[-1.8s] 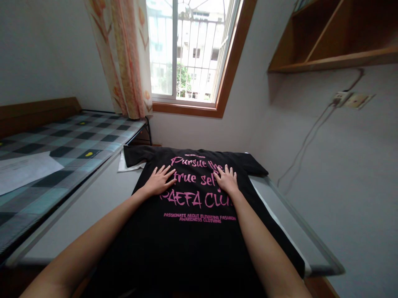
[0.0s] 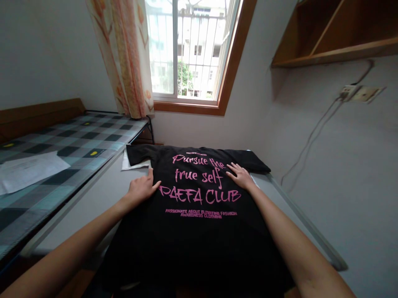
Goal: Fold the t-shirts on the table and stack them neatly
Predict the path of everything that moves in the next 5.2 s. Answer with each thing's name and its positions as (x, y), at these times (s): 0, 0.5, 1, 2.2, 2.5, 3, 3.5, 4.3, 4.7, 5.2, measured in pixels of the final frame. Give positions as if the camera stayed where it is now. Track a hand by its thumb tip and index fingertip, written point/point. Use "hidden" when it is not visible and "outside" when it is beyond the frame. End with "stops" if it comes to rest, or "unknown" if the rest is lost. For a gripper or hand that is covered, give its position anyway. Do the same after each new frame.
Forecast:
black t-shirt with pink lettering: (197, 209) (195, 206) (167, 202) (176, 197) (180, 199) (180, 200) (182, 200) (182, 193) (180, 181) (180, 174)
white t-shirt: (127, 164) (129, 163) (236, 246) (212, 245) (181, 259) (172, 260) (180, 258) (146, 231) (139, 213) (147, 197)
left hand: (160, 181)/(151, 170) (159, 180)/(155, 178) (146, 169)/(140, 163) (168, 186)/(173, 172) (163, 177)/(169, 167) (150, 184)/(145, 172) (150, 191)/(145, 177) (156, 179)/(154, 169) (148, 171)/(146, 163) (153, 163)/(150, 156)

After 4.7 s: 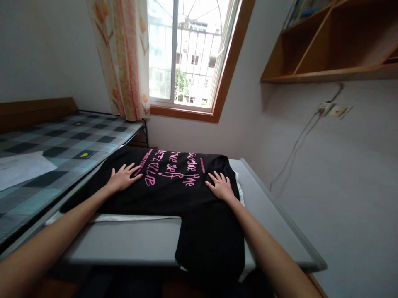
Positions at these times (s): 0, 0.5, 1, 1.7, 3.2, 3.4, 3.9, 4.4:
black t-shirt with pink lettering: (174, 185) (174, 178) (174, 178) (173, 178) (173, 177) (174, 177) (183, 179) (183, 179)
white t-shirt: (131, 218) (140, 201) (149, 200) (150, 199) (150, 196) (151, 196) (161, 198) (153, 197)
left hand: (142, 175)/(141, 166) (147, 167)/(144, 160) (156, 170)/(153, 162) (156, 170)/(154, 164) (150, 170)/(146, 162) (153, 171)/(148, 163) (161, 172)/(156, 163) (128, 162)/(123, 162)
right hand: (206, 182)/(209, 173) (206, 169)/(207, 166) (218, 168)/(216, 167) (220, 174)/(220, 170) (218, 178)/(219, 172) (219, 178)/(219, 173) (230, 181)/(229, 176) (231, 182)/(230, 176)

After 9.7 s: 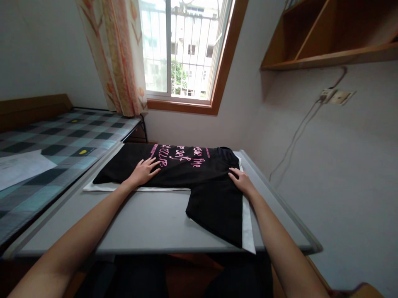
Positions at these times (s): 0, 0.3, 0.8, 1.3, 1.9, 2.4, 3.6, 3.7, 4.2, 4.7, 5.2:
black t-shirt with pink lettering: (182, 171) (183, 170) (183, 171) (182, 171) (182, 170) (181, 166) (181, 169) (181, 168) (173, 165) stops
left hand: (160, 169)/(160, 162) (160, 170)/(161, 162) (160, 170)/(161, 162) (160, 170)/(161, 162) (160, 169)/(162, 162) (187, 188)/(199, 184) (192, 209)/(196, 208) (198, 199)/(196, 201) (200, 174)/(197, 168) (198, 173)/(200, 166) (196, 170)/(198, 164)
right hand: (229, 173)/(227, 168) (229, 175)/(227, 171) (229, 175)/(227, 171) (229, 175)/(227, 171) (229, 175)/(227, 171) (229, 175)/(227, 171) (229, 175)/(227, 171) (229, 174)/(227, 171) (230, 187)/(228, 184) (235, 166)/(234, 167) (227, 174)/(227, 170)

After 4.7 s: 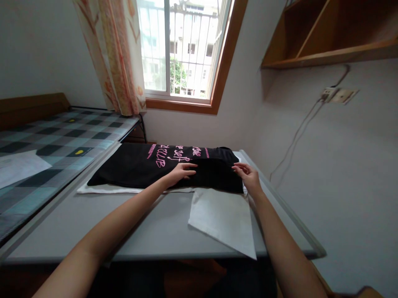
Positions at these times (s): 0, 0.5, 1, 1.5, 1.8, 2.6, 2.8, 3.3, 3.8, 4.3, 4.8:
left hand: (197, 174)/(199, 167) (195, 171)/(196, 164) (191, 171)/(193, 168) (187, 170)/(188, 168) (191, 171)/(191, 163) (189, 172)/(191, 163) (189, 173)/(190, 168) (192, 177)/(201, 169) (188, 172)/(188, 164) (185, 171)/(186, 162) (198, 182)/(198, 178)
right hand: (235, 168)/(234, 168) (226, 175)/(227, 171) (223, 172)/(226, 175) (223, 169)/(225, 172) (226, 166)/(225, 165) (227, 174)/(217, 170) (225, 173)/(217, 170) (225, 174)/(219, 169) (225, 167)/(226, 171) (224, 170)/(224, 171) (226, 168)/(229, 173)

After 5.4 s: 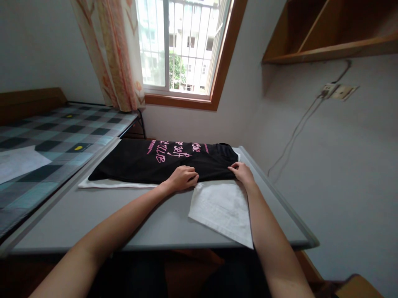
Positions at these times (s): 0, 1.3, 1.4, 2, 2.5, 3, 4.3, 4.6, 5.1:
left hand: (198, 178)/(197, 181) (198, 179)/(198, 167) (198, 179)/(198, 167) (196, 179)/(198, 168) (129, 167)/(130, 163) (96, 175)/(103, 170) (151, 162)/(151, 158) (158, 166)/(158, 157) (158, 170)/(157, 160)
right hand: (228, 167)/(230, 169) (212, 169)/(216, 163) (213, 167)/(216, 163) (208, 169)/(210, 162) (208, 169)/(210, 163) (208, 169)/(210, 163) (222, 160)/(222, 160) (207, 167)/(208, 161) (206, 172)/(208, 164)

